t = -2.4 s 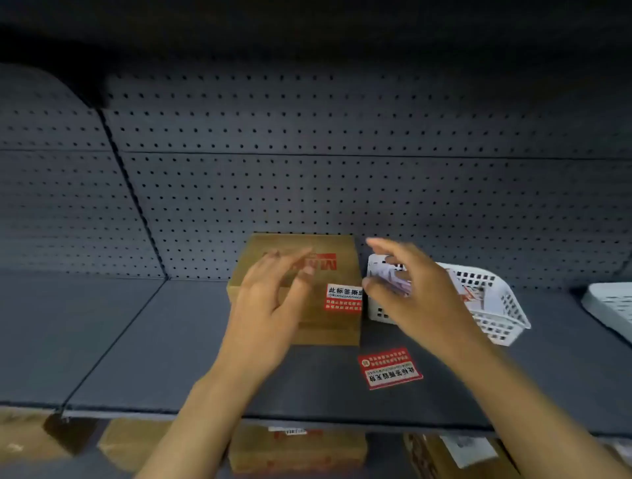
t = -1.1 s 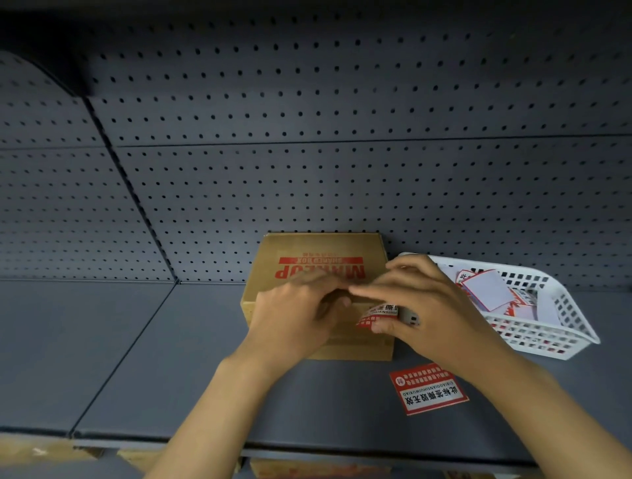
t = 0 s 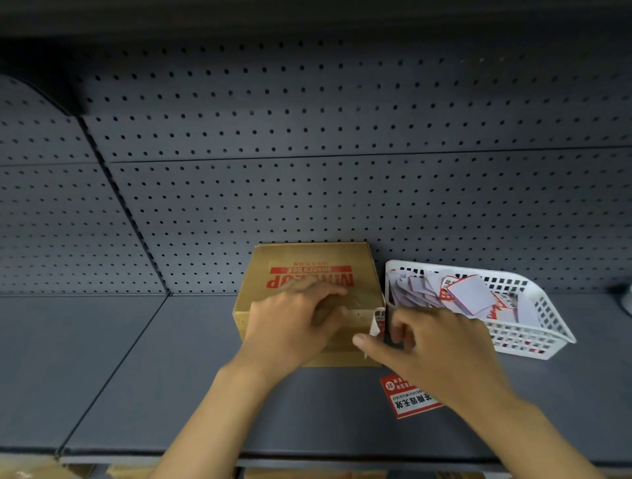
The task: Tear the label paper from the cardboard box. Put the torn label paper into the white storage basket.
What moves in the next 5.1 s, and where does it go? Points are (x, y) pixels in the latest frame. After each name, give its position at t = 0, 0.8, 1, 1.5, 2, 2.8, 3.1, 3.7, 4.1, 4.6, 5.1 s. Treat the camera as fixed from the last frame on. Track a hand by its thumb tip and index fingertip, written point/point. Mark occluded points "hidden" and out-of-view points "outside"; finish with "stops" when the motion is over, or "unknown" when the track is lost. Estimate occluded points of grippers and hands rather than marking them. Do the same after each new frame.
red and white label with torn edge: (378, 322) (411, 335) (415, 333) (403, 330) (390, 353) (428, 314) (456, 305) (456, 288) (464, 294) (463, 282) (457, 267)
left hand: (346, 303)/(346, 282) (361, 323)/(357, 286) (361, 324)/(356, 285) (362, 323)/(354, 289) (364, 323)/(354, 289) (450, 380)/(424, 294) (429, 322)/(436, 301) (440, 271)/(439, 314) (428, 273)/(426, 302) (432, 265)/(461, 274) (441, 289)/(438, 231)
right hand: (358, 337)/(401, 341) (424, 342)/(435, 358) (433, 337)/(444, 355) (374, 290)/(394, 305) (406, 324)/(408, 350) (450, 284)/(456, 316) (482, 279)/(463, 294) (452, 288)/(457, 292) (473, 285)/(470, 294) (484, 274)/(497, 253) (469, 257)/(472, 262)

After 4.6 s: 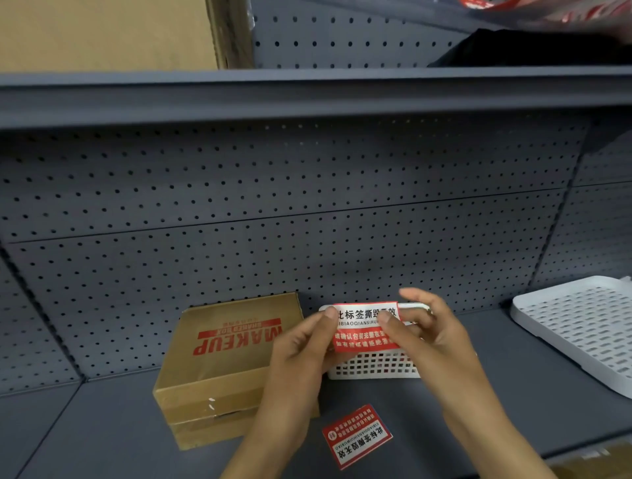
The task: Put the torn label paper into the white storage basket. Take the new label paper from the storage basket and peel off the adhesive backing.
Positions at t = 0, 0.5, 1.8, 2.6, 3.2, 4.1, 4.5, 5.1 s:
red and white label with torn edge: (365, 327) (358, 313) (392, 338) (399, 330) (403, 336) (403, 336) (403, 336) hidden
red and white label sticker: (357, 437) (357, 437) (357, 437) (357, 437) (358, 437) (359, 415) (355, 390) (305, 340)
left hand: (339, 315)/(364, 319) (353, 334)/(341, 285) (386, 328)/(387, 314) (329, 336)/(342, 318) (321, 435)/(337, 424) (362, 443)/(344, 451) (331, 367)/(335, 346) (306, 349)/(308, 345)
right hand: (381, 317)/(393, 296) (369, 304)/(374, 306) (403, 335)/(400, 346) (408, 317)/(397, 313) (358, 450)/(347, 405) (358, 408)/(365, 416) (345, 367)/(326, 338) (308, 333)/(303, 334)

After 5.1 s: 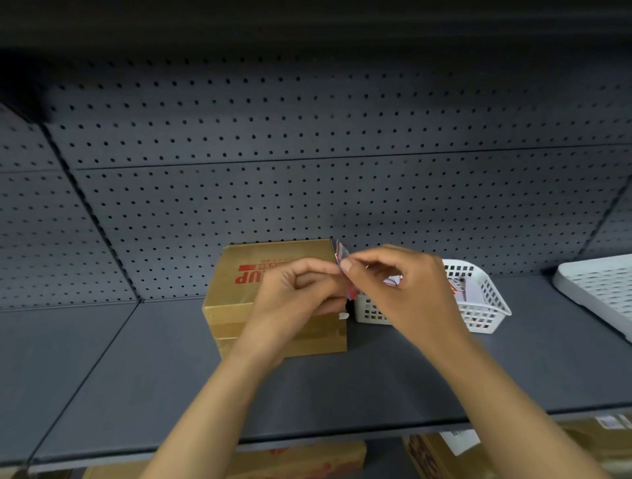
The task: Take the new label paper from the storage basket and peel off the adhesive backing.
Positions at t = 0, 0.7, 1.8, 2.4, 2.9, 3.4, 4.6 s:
red and white label sticker: (345, 269) (335, 272) (337, 278) (341, 279) (340, 273) (375, 257) (484, 246)
white label backing paper: hidden hidden hidden hidden hidden (346, 259) (421, 288)
left hand: (344, 280)/(345, 277) (346, 294)/(348, 285) (340, 262)/(341, 275) (339, 264)/(342, 279) (339, 270)/(341, 281) (328, 249)/(326, 263) (428, 237)/(437, 230)
right hand: (348, 263)/(342, 265) (349, 265)/(343, 278) (354, 271)/(346, 277) (355, 275)/(346, 275) (352, 278)/(343, 282) (395, 254)/(387, 261) (495, 244)/(485, 248)

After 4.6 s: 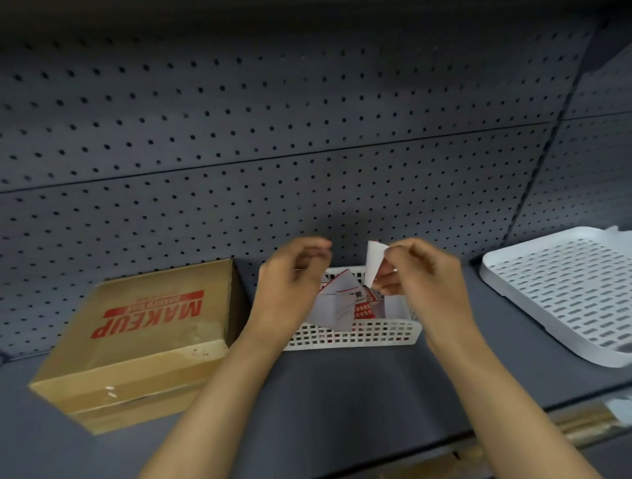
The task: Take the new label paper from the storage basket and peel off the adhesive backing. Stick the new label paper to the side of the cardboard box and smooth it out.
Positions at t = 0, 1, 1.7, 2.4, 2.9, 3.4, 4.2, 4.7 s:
red and white label sticker: (375, 263) (110, 394) (123, 411) (130, 399) (121, 402) (132, 398) (134, 397) (138, 394)
left hand: (321, 254)/(333, 244) (62, 394)/(63, 393) (82, 409)/(85, 412) (93, 396)/(84, 418) (107, 394)/(74, 362) (99, 392)/(94, 348) (118, 414)/(92, 345) (116, 416)/(90, 346)
right hand: (393, 257)/(380, 263) (139, 381)/(143, 395) (149, 401)/(159, 409) (148, 384)/(173, 384) (96, 408)/(159, 415) (149, 378)/(200, 388) (143, 399)/(196, 398) (159, 396)/(208, 399)

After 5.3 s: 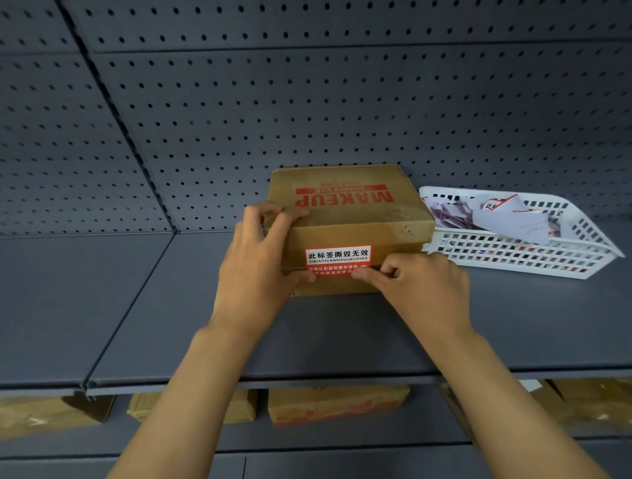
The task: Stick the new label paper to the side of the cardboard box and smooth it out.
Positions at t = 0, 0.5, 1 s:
left hand: (313, 280)/(299, 213) (323, 282)/(299, 212) (338, 266)/(305, 210)
right hand: (350, 273)/(387, 285) (340, 279)/(373, 288) (350, 273)/(388, 289)

